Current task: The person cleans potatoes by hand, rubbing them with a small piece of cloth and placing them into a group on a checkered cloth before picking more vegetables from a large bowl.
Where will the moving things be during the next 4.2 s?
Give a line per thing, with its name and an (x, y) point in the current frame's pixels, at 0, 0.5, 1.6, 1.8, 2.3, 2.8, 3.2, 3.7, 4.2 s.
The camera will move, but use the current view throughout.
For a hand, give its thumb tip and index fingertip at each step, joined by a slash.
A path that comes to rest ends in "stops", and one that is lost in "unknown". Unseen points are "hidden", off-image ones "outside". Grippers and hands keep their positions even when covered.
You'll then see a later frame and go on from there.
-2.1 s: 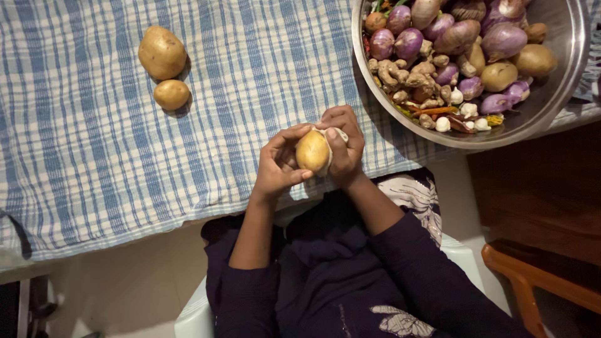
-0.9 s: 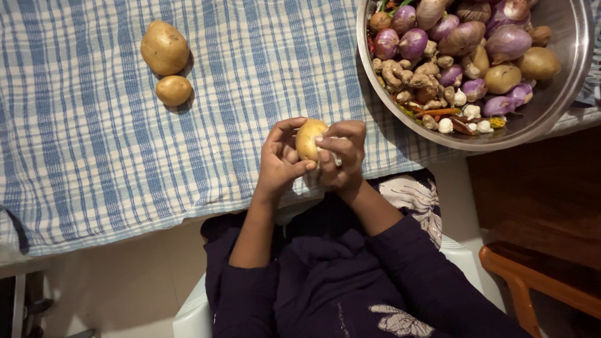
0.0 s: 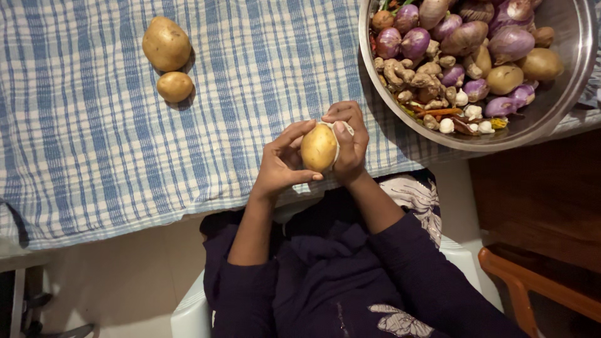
oval yellow potato: (318, 148) (310, 140) (314, 143) (317, 142) (309, 134) (306, 126) (312, 133) (313, 137) (310, 138)
small white cloth: (340, 131) (339, 132) (343, 133) (345, 131) (338, 135) (328, 148) (340, 138) (340, 132) (335, 138)
left hand: (320, 178)/(314, 123) (296, 161)/(301, 121) (307, 169)/(304, 120) (315, 172)/(307, 121) (310, 159)/(293, 110) (309, 149)/(286, 108) (315, 158)/(293, 112) (304, 159)/(295, 115) (290, 151)/(296, 116)
right hand: (339, 126)/(327, 123) (337, 127)/(328, 121) (338, 129)/(330, 123) (341, 127)/(333, 120) (332, 131)/(327, 124) (316, 141)/(318, 130) (334, 129)/(330, 124) (336, 124)/(329, 122) (336, 123)/(327, 120)

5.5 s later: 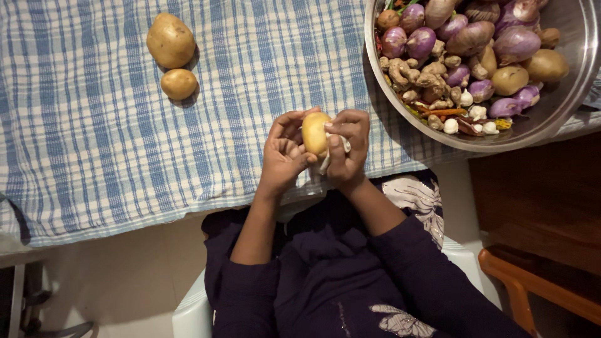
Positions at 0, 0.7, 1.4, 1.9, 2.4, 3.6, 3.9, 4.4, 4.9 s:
oval yellow potato: (316, 133) (319, 145) (313, 137) (319, 137) (325, 149) (311, 140) (317, 135) (323, 141) (324, 144)
small white cloth: (341, 146) (348, 134) (342, 141) (343, 148) (349, 135) (339, 144) (341, 149) (350, 138) (348, 133)
left hand: (313, 157)/(302, 113) (314, 161)/(304, 114) (303, 157)/(302, 116) (315, 156)/(311, 117) (318, 168)/(316, 129) (298, 159)/(302, 120) (312, 157)/(305, 119) (322, 161)/(316, 126) (314, 161)/(309, 118)
right hand: (333, 138)/(329, 129) (344, 130)/(335, 122) (335, 135)/(332, 126) (331, 140)/(328, 131) (342, 131)/(333, 128) (332, 145)/(329, 126) (327, 144)/(329, 132) (339, 135)/(333, 129) (344, 128)/(332, 122)

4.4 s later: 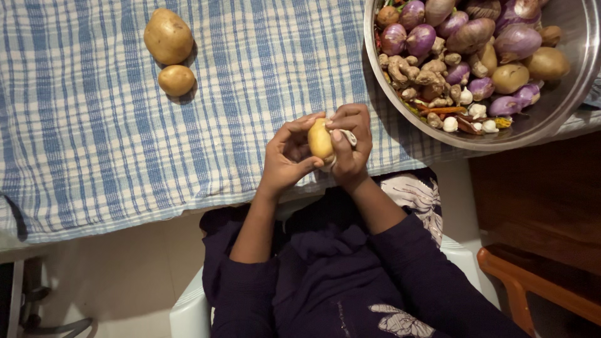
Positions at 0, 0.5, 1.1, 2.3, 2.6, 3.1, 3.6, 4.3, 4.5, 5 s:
small white cloth: (348, 137) (346, 131) (339, 140) (349, 147) (352, 147) (355, 141) (354, 137) (350, 147) (349, 153) (333, 170)
left hand: (320, 160)/(314, 125) (312, 160)/(307, 116) (309, 157)/(304, 116) (318, 158)/(308, 116) (318, 163)/(311, 117) (310, 163)/(310, 117) (309, 163)/(310, 116) (314, 161)/(307, 114) (314, 161)/(307, 115) (320, 156)/(317, 125)
right hand: (337, 133)/(331, 127) (342, 127)/(330, 121) (341, 142)/(325, 124) (333, 136)/(324, 137) (336, 134)/(326, 136) (341, 132)/(328, 133) (342, 128)/(328, 129) (335, 137)/(327, 133) (332, 142)/(324, 136) (309, 157)/(313, 154)

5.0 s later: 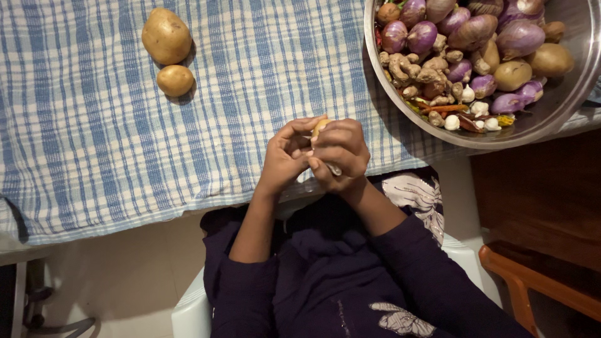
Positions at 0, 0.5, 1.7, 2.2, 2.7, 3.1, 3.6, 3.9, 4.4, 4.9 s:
oval yellow potato: (320, 131) (319, 141) (324, 145) (320, 146) (318, 139) (306, 130) (310, 130) (314, 137) (310, 131) (301, 125)
small white cloth: (333, 169) (343, 159) (343, 124) (337, 120) (335, 115) (322, 139) (330, 136) (336, 125) (335, 119) (327, 128)
left hand: (320, 155)/(318, 123) (319, 160)/(320, 127) (320, 166)/(321, 124) (311, 170)/(312, 125) (313, 163)/(309, 117) (305, 155)/(301, 111) (309, 154)/(306, 111) (309, 161)/(306, 116) (302, 153)/(301, 104) (287, 144)/(294, 103)
right hand: (309, 157)/(313, 153) (323, 146)/(323, 146) (346, 125)/(351, 100) (343, 122)/(339, 111) (339, 119)/(335, 105) (312, 142)/(322, 125) (320, 137)/(327, 119) (333, 126)/(329, 111) (334, 121)/(332, 106) (318, 130)/(325, 114)

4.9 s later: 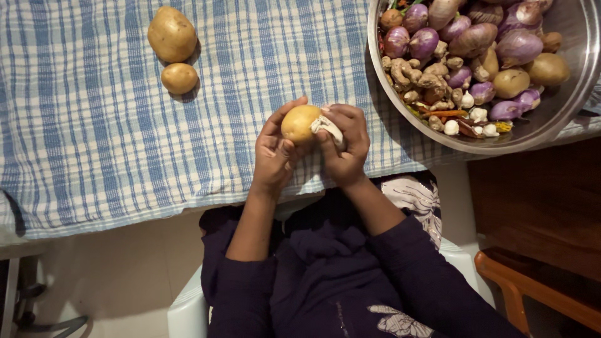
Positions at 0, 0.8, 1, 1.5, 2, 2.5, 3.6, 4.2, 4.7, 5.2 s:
oval yellow potato: (301, 124) (307, 124) (310, 131) (312, 136) (305, 134) (290, 121) (310, 129) (308, 132) (295, 123) (298, 122)
small white cloth: (327, 128) (324, 141) (330, 135) (335, 126) (332, 128) (317, 137) (330, 138) (335, 122) (327, 128) (325, 133)
left hand: (288, 142)/(295, 103) (304, 146)/(299, 108) (309, 154)/(304, 115) (307, 157)/(303, 119) (289, 149)/(299, 117) (270, 134)/(279, 106) (310, 152)/(304, 114) (295, 148)/(296, 107) (275, 130)/(283, 101) (286, 136)/(287, 108)
right hand: (319, 130)/(325, 114) (312, 139)/(320, 122) (321, 137)/(326, 119) (335, 128)/(329, 112) (327, 135)/(328, 114) (304, 139)/(313, 121) (319, 135)/(322, 120) (333, 122)/(326, 111) (316, 127)/(319, 111) (314, 129)/(318, 116)

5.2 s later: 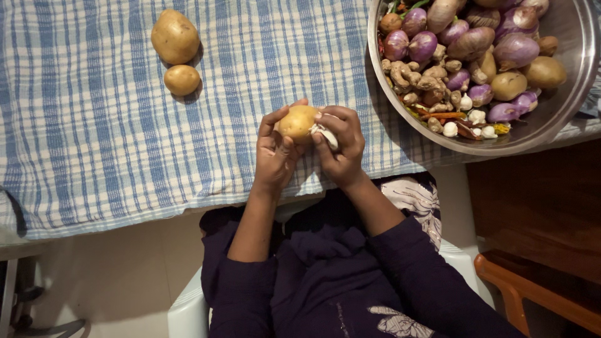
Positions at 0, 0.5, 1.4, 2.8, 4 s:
oval yellow potato: (299, 124) (303, 124) (294, 126) (318, 140) (313, 130)
small white cloth: (325, 135) (321, 141) (323, 139) (338, 122) (325, 149)
left hand: (287, 138)/(287, 110) (301, 139)/(296, 113) (275, 137)/(282, 106) (318, 164)/(303, 116) (309, 155)/(306, 119)
right hand: (314, 131)/(318, 118) (307, 137)/(314, 125) (311, 138)/(317, 123) (337, 122)/(326, 111) (311, 146)/(317, 134)

